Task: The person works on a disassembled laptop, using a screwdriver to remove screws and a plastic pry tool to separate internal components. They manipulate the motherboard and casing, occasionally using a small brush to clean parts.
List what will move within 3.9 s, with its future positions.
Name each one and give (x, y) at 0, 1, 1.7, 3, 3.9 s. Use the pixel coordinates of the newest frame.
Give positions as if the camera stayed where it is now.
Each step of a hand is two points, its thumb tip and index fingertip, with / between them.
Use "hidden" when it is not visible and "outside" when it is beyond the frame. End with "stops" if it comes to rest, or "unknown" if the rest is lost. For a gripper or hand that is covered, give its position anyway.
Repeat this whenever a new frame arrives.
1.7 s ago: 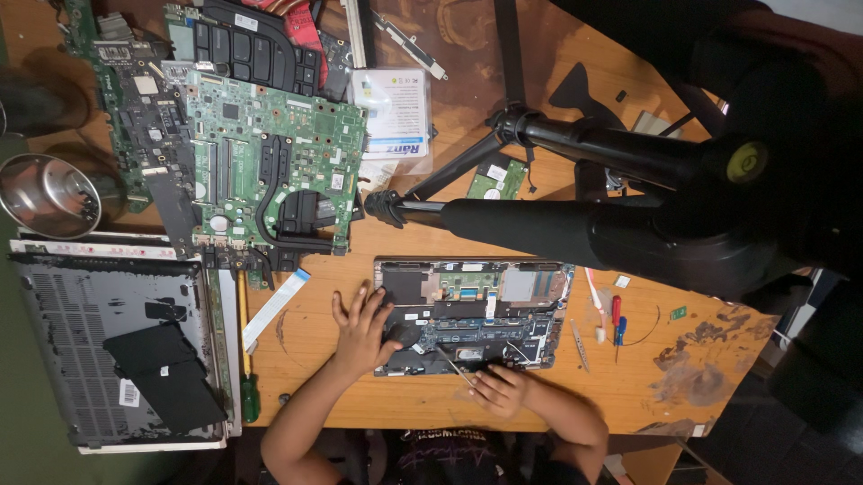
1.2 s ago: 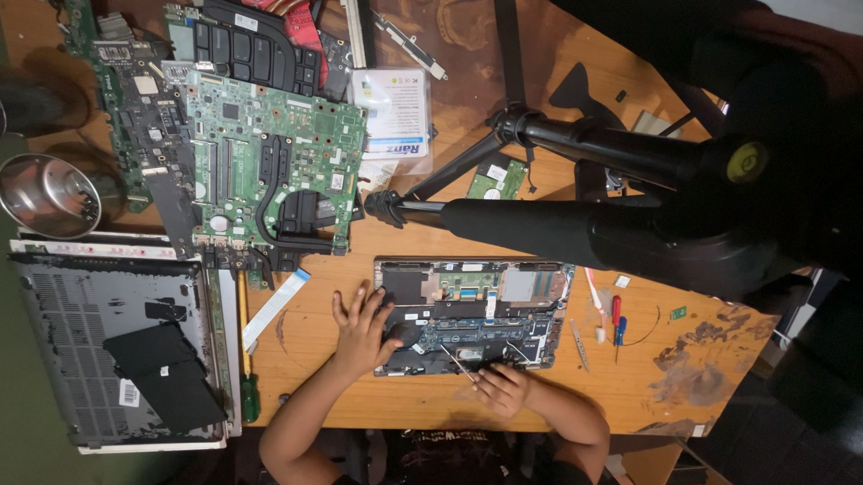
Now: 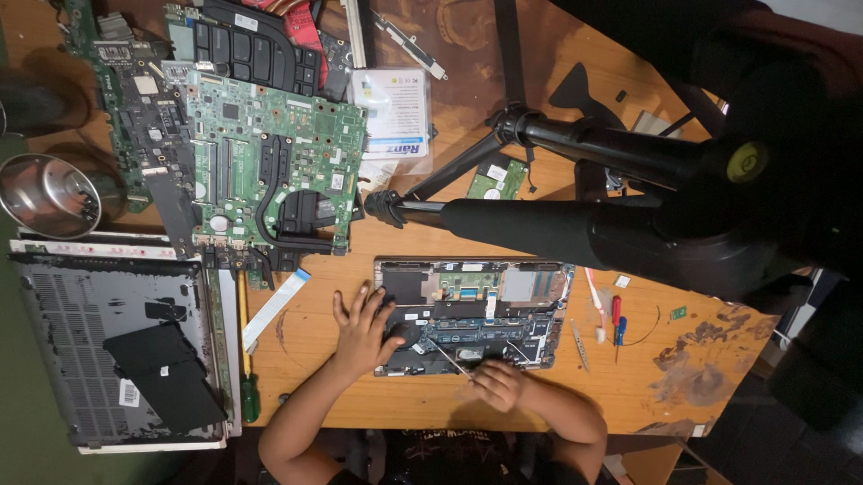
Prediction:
thin metal pry tool: (456, 364) (475, 376) (482, 369) (571, 386) (587, 375)
right hand: (469, 385)/(473, 378) (483, 395)/(478, 392) (489, 394)/(490, 389) (570, 389)/(572, 381) (594, 388)/(590, 385)

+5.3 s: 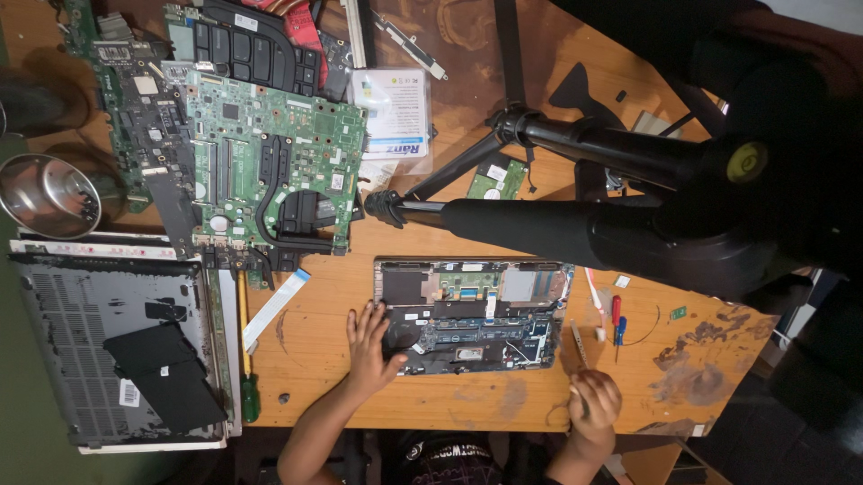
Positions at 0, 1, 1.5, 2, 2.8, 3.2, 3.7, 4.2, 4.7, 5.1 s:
thin metal pry tool: (587, 369) (587, 368) (589, 374) (544, 365) (539, 366) (526, 353) (512, 343) (508, 338) stops
right hand: (573, 383)/(575, 375) (580, 376)/(588, 376) (583, 383)/(588, 385) (548, 370)/(550, 359) (541, 368)/(543, 365) (524, 361)/(522, 353) (503, 362)/(506, 357) (497, 365)/(508, 344) (496, 354)/(501, 345) (498, 359)/(502, 348)

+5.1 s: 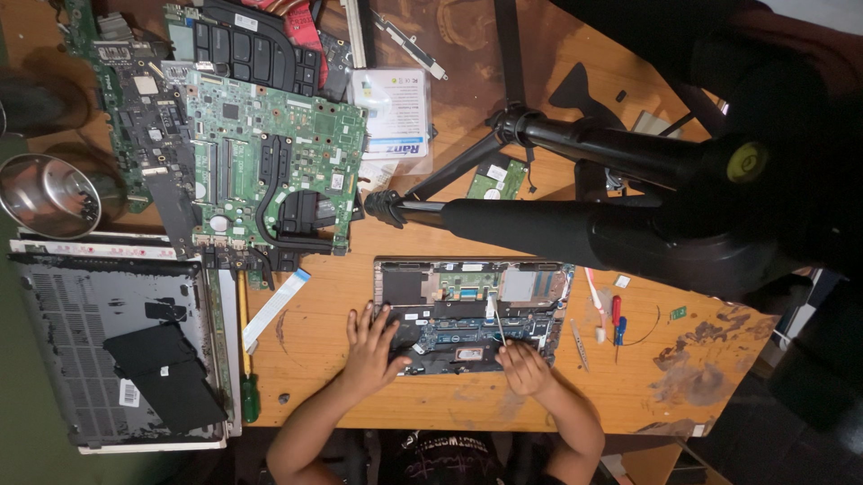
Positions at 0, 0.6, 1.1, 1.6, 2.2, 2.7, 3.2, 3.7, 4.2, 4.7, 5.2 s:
thin metal pry tool: (503, 339) (500, 340) (513, 352) (522, 330) (522, 326) (523, 327) (520, 328) (514, 326) (506, 326) (509, 325) (510, 321)
right hand: (499, 359)/(502, 349) (488, 372)/(503, 340) (505, 370)/(511, 365) (511, 332)/(512, 324) (517, 351)/(516, 326) (512, 338)/(518, 331) (508, 329)/(510, 324) (504, 329)/(507, 324) (505, 338)/(505, 332) (506, 332)/(511, 334) (513, 328)/(516, 330)

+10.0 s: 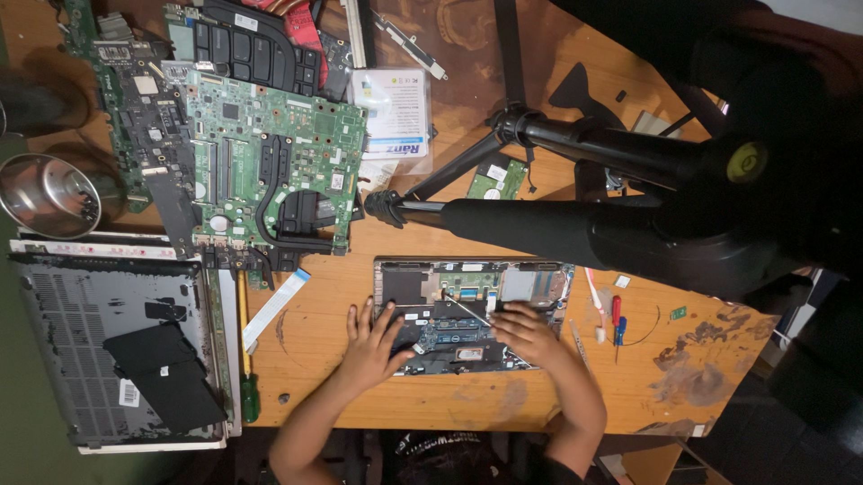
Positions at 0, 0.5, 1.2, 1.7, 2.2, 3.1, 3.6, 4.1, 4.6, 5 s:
thin metal pry tool: (483, 321) (477, 323) (478, 325) (476, 313) (468, 317) (470, 316) (466, 315) (464, 314) (462, 321) (464, 325)
left hand: (413, 355)/(399, 318) (384, 340)/(385, 317) (411, 353)/(398, 320) (404, 346)/(391, 301) (402, 338)/(394, 307) (395, 332)/(387, 309) (413, 334)/(414, 309) (394, 319)/(394, 301) (382, 319)/(382, 292) (334, 328)/(347, 295)
right hand: (497, 338)/(489, 336) (491, 339)/(477, 336) (490, 342)/(483, 335) (503, 329)/(497, 327) (490, 333)/(480, 323) (499, 330)/(487, 325) (493, 328)/(479, 321) (479, 325)/(472, 312) (477, 325)/(472, 320) (481, 343)/(475, 327)

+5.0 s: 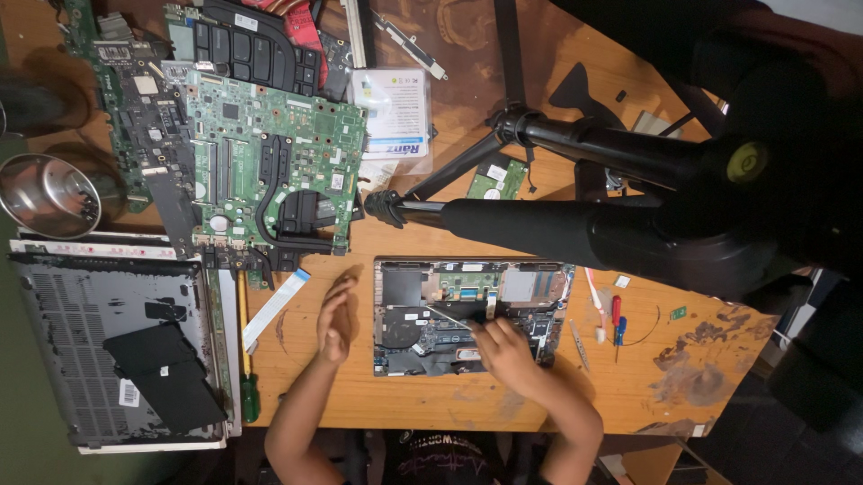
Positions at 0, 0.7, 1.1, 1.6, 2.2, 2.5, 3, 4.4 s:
thin metal pry tool: (464, 325) (496, 377) (529, 349) (594, 305) (646, 325) (598, 309) stops
opened laptop with exposed blue motherboard: (469, 315) (469, 315) (469, 315) (469, 315) (469, 315) (470, 316) (473, 315) (477, 297)
left hand: (334, 328)/(346, 295) (349, 328)/(360, 308) (368, 306)/(380, 292) (370, 297)/(380, 284) (379, 281)/(378, 256) (383, 268)/(377, 257) (388, 283)/(378, 250) (392, 272)/(384, 247)
right hand: (481, 343)/(475, 327) (509, 392)/(510, 378) (551, 364)/(553, 360) (600, 323)/(602, 321) (650, 338)/(654, 334) (559, 341)/(578, 324) (551, 339)/(559, 329) (613, 330)/(627, 324)

